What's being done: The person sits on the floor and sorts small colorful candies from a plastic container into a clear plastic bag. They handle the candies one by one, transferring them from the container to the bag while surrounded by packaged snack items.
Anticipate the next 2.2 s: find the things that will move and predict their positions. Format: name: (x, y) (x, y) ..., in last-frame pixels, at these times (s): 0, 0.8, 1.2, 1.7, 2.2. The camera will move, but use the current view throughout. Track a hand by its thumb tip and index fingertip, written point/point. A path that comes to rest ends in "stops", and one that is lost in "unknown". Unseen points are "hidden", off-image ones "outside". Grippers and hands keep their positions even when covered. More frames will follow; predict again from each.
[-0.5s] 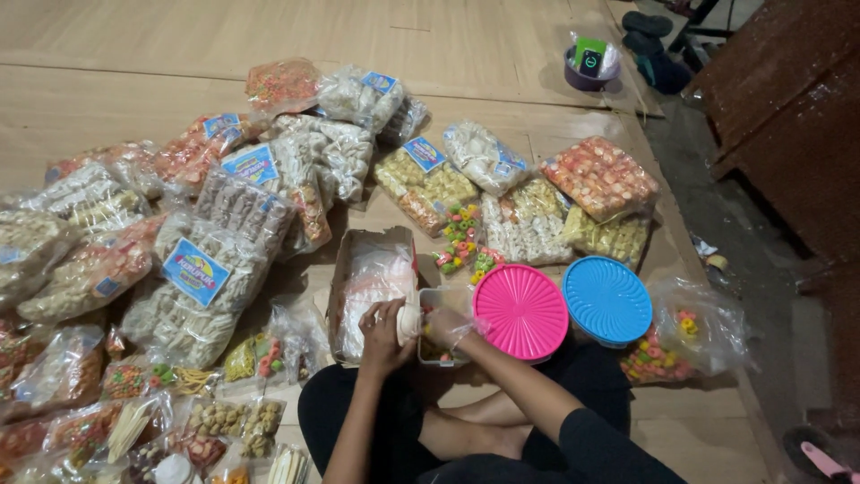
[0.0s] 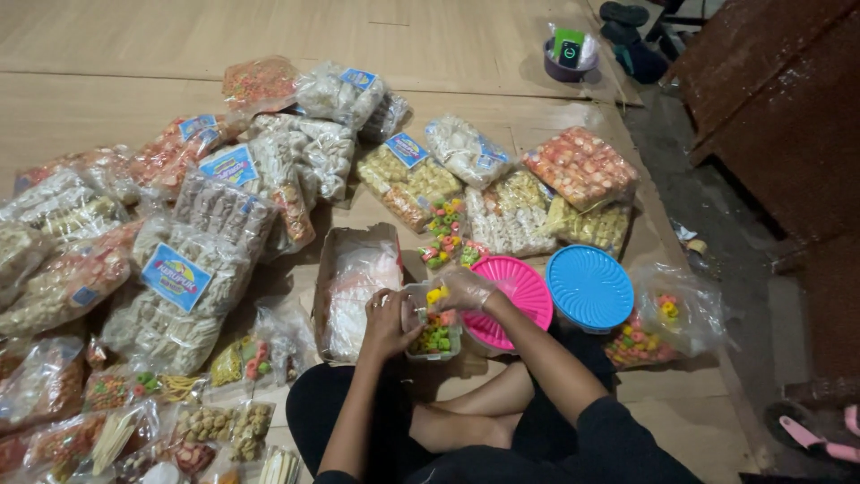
small clear plastic bag: (411, 309) (434, 297) (413, 297) (408, 322) (413, 320)
small handful of colorful candies: (437, 294) (440, 285) (418, 301) hidden hidden
left hand: (421, 331)/(409, 293) (452, 312)/(431, 278) (432, 301)/(408, 274) (420, 340)/(406, 299) (435, 345)/(407, 295)
right hand: (435, 311)/(430, 297) (446, 292)/(443, 283) (442, 270)/(431, 270) (425, 337)/(421, 332) (405, 327)/(410, 329)

